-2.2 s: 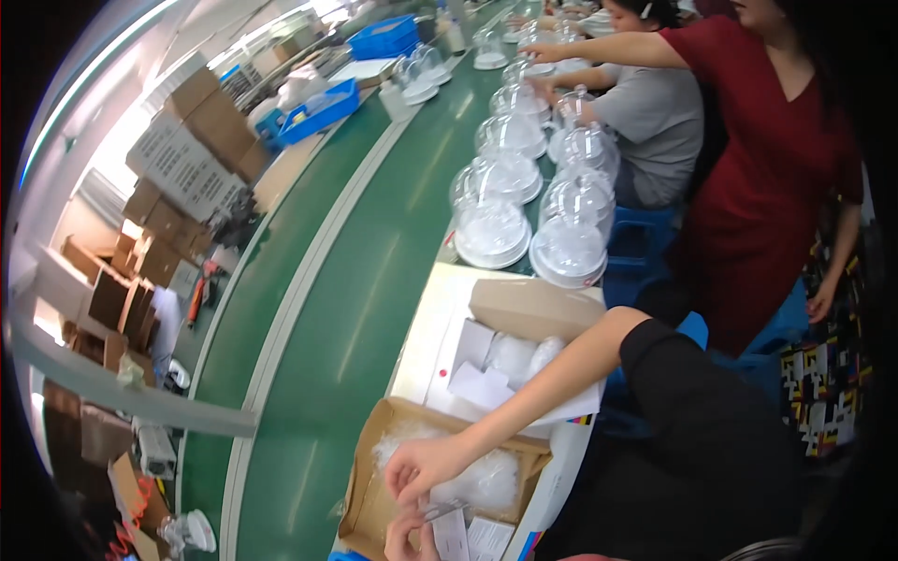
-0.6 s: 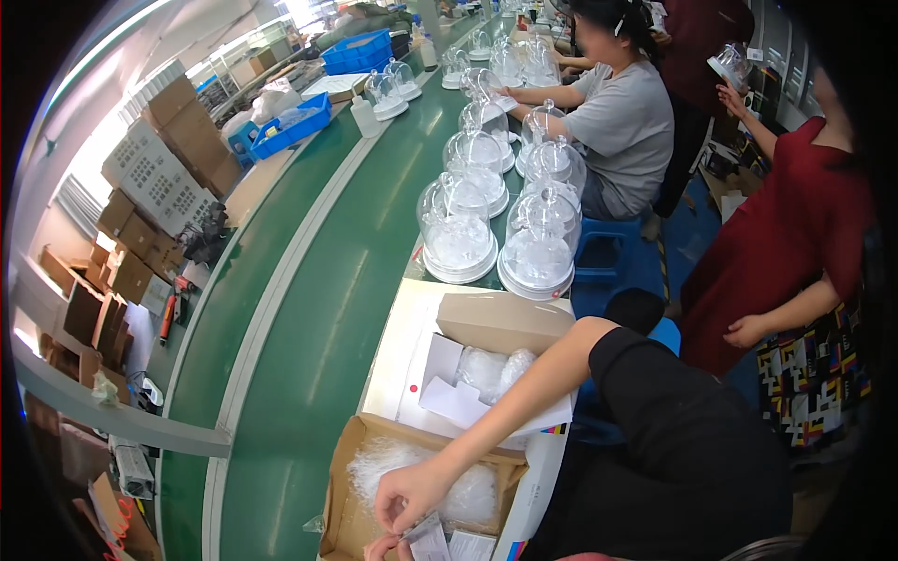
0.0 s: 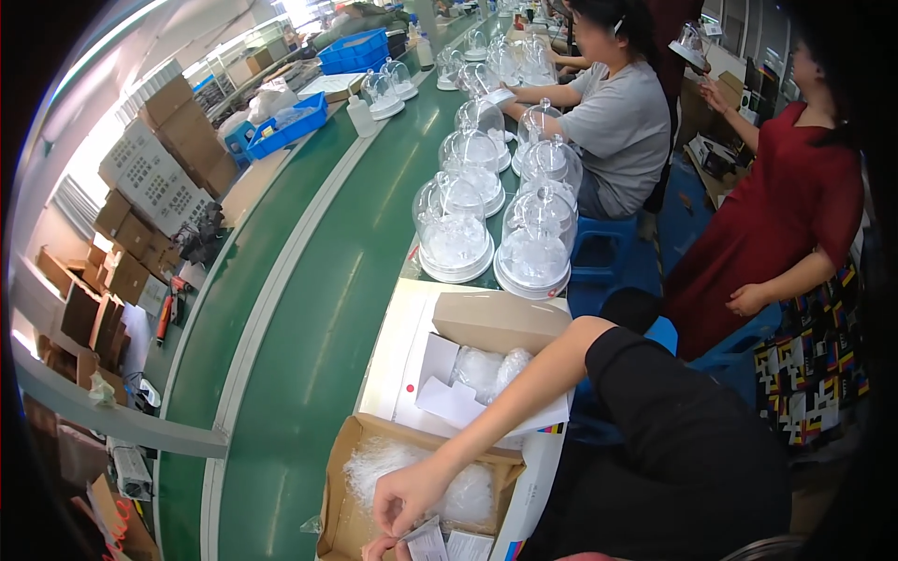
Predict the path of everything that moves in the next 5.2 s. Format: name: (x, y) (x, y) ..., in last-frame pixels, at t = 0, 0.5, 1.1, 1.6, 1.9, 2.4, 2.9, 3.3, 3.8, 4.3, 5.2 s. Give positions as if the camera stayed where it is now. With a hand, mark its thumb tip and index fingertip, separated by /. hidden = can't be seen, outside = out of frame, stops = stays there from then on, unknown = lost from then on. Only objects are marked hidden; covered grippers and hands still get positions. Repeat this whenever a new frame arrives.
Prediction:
green and white folded hang tag: (422, 529) (424, 529) (436, 516) (435, 512) (434, 510) (438, 514) (429, 502) (430, 506) (419, 503) (415, 500) (428, 519)
left hand: (401, 540)/(393, 539) (406, 539)/(398, 538) (423, 526)/(411, 523) (415, 526)/(408, 526) (413, 529)/(410, 530) (403, 522)/(405, 522) (406, 522)/(405, 519) (408, 523)/(403, 520) (398, 529)/(398, 529) stops
right hand: (399, 534)/(402, 535) (402, 536)/(404, 536) (420, 517)/(417, 516) (418, 523)/(412, 524) (402, 496)/(403, 501) (397, 488)/(401, 495) (381, 479)/(378, 486) (391, 492)/(387, 499) (363, 483)/(361, 487) (331, 531)/(328, 507) (412, 517)/(399, 516)

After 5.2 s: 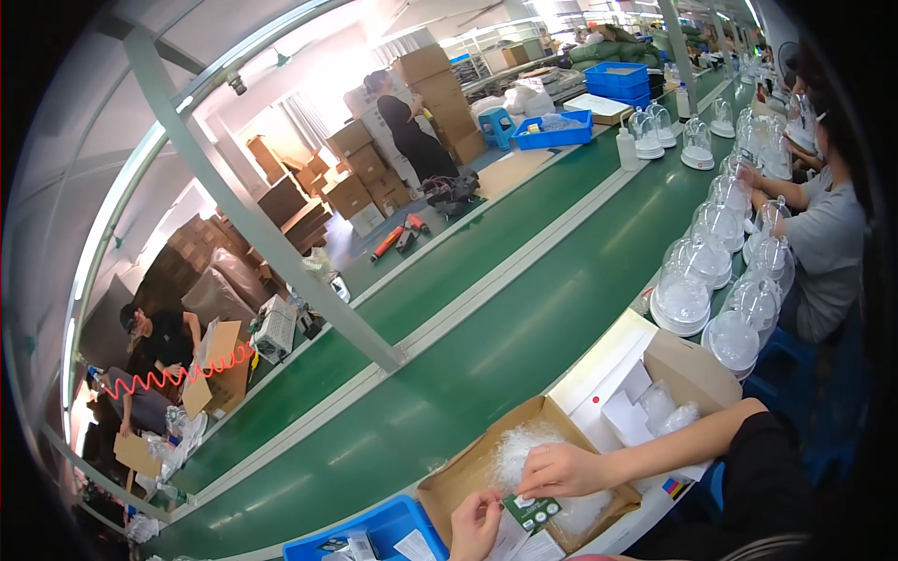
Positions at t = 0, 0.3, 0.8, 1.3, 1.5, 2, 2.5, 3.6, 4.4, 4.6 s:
green and white folded hang tag: (532, 509) (518, 495) (521, 529) (519, 509) (517, 528) (530, 507) (538, 505) (530, 515) stops
left hand: (496, 502)/(497, 502) (495, 502)/(496, 505) (496, 503)/(498, 506) (484, 500)/(491, 501) (480, 500)/(487, 502) (506, 505)/(504, 489) (517, 504)/(520, 496) (505, 512)/(494, 506) (504, 512)/(496, 502) (501, 512)/(492, 498)
right hand: (528, 498)/(519, 491) (528, 502)/(519, 501) (524, 515)/(517, 518) (516, 477)/(506, 489) (519, 505)/(509, 518) (527, 494)/(517, 500) (538, 486)/(527, 491) (514, 507)/(512, 507) stops

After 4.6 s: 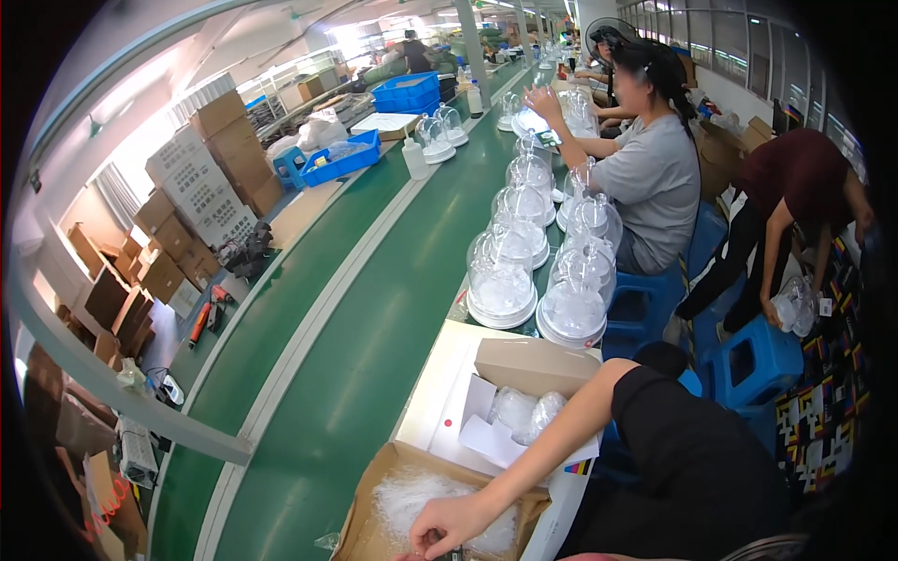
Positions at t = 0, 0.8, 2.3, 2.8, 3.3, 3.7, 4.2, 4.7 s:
green and white folded hang tag: (452, 555) hidden outside hidden hidden hidden hidden hidden
green and white folded hang tag: hidden hidden outside outside outside outside outside (405, 560)
left hand: (423, 560)/(404, 553) (431, 560)/outside outside outside outside/(426, 558) outside outside outside/(367, 559)
right hand: (431, 555)/(428, 554) (435, 558)/(432, 556) (436, 544)/(429, 544) (441, 537)/(426, 532) (437, 538)/(437, 533) (418, 520)/(425, 519) (423, 529)/(429, 527) (411, 512)/(416, 516)

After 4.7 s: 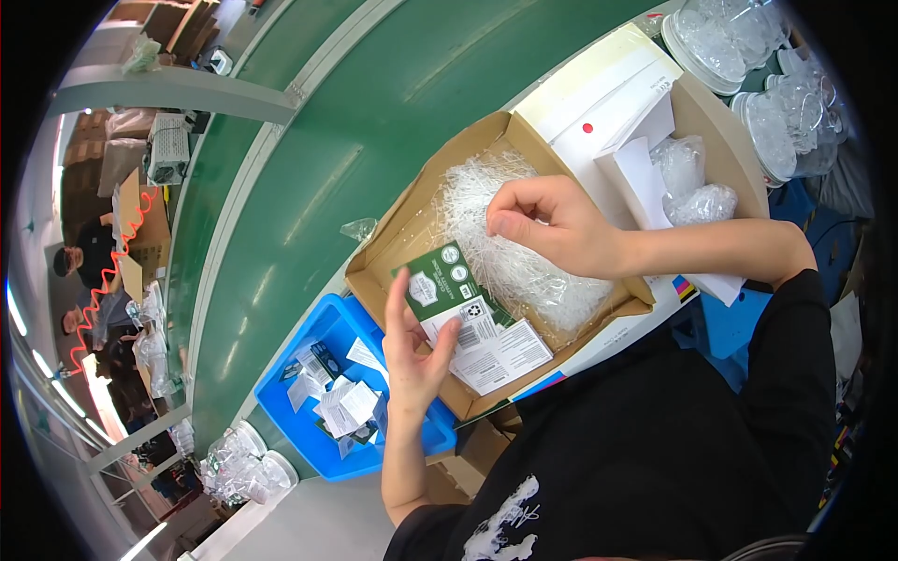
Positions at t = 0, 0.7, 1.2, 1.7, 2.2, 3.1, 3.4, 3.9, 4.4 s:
green and white folded hang tag: (449, 295) (451, 290) (461, 317) (470, 348) (467, 360) (501, 363) (502, 358) (512, 331) (515, 330)
thin clear plastic tag fastener: hidden (487, 269) (485, 266) (485, 269) (488, 279) (497, 324) stops
left hand: (456, 321)/(399, 271) (465, 326)/(433, 280) (456, 325)/(445, 309) (449, 322)/(450, 306) (449, 322)/(450, 314) (490, 331)/(492, 321) (487, 337)/(474, 303) (487, 329)/(480, 314) (491, 330)/(486, 321)
right hand: (495, 228)/(496, 236) (490, 264)/(487, 267) (492, 258)/(489, 263) (493, 258)/(488, 261) (494, 272)/(491, 274) (514, 325)/(508, 320) (512, 319)/(508, 316) (509, 311)/(505, 309) (513, 317)/(510, 317)

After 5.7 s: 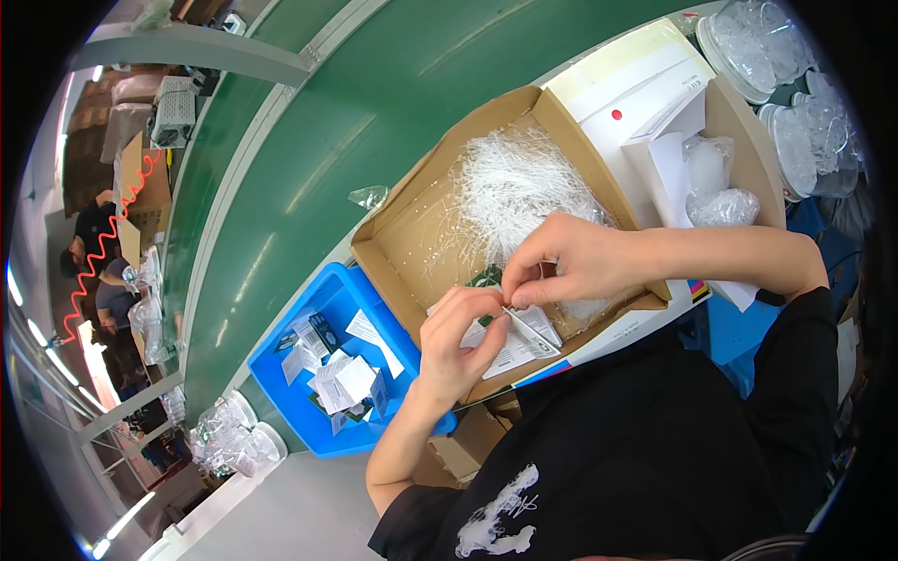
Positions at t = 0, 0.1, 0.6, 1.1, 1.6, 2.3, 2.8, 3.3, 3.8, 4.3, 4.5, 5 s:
green and white folded hang tag: (532, 334) (527, 338) (491, 274) (528, 330) (541, 322) (544, 323) (544, 324) (540, 326) (544, 330) (544, 327) (545, 328) (536, 327)
thin clear plastic tag fastener: (507, 304) (501, 292) (497, 303) (503, 311) (505, 300) (507, 309) (508, 312) (513, 314) (521, 316) (526, 310) (526, 313) (516, 306)
left hand: (506, 317)/(500, 308) (501, 318)/(497, 311) (486, 307)/(483, 301) (487, 315)/(487, 310) (493, 315)/(494, 298) (509, 320)/(490, 287) (510, 321)/(493, 292) (508, 321)/(493, 296) (522, 323)/(497, 297) (524, 318)/(493, 293) (525, 317)/(491, 291) (506, 311)/(482, 288)
right hand: (521, 301)/(517, 300) (515, 280)/(509, 286) (521, 301)/(504, 298) (525, 315)/(509, 309) (521, 304)/(510, 298) (523, 311)/(521, 309) (527, 316)/(518, 313) (528, 312)/(521, 309) (540, 317)/(533, 315) (542, 310)/(534, 308) (540, 312)/(533, 309) (534, 304)/(531, 300)

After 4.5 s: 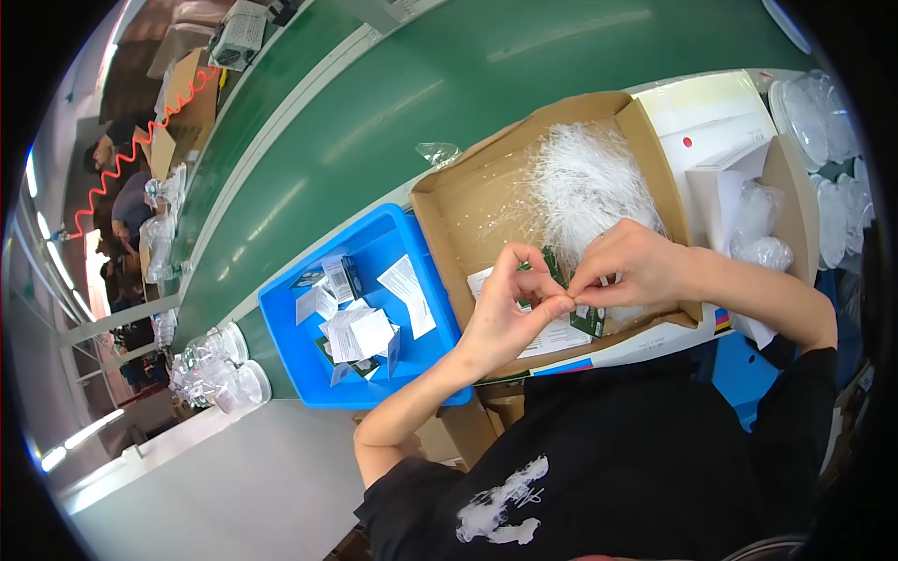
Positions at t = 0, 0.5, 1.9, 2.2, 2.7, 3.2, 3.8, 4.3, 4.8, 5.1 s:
green and white folded hang tag: (547, 265) (547, 265) hidden hidden hidden hidden hidden hidden (535, 288) (536, 285)
left hand: (568, 303)/(542, 270) (552, 293)/(535, 264) (517, 319)/(533, 283) (524, 294)/(537, 261) (520, 272)/(529, 247) (517, 256)/(525, 230) (520, 248)/(524, 222) (514, 245)/(515, 218) (521, 283)/(513, 263) (539, 277)/(531, 254)
right hand: (586, 300)/(580, 296) (581, 292)/(581, 286) (552, 227)/(556, 222) (551, 230)/(553, 225) (561, 210)/(555, 211) (555, 231)/(549, 228) (553, 251)/(550, 248) (545, 256)/(541, 249) (556, 244)/(551, 239) (578, 245)/(574, 237)

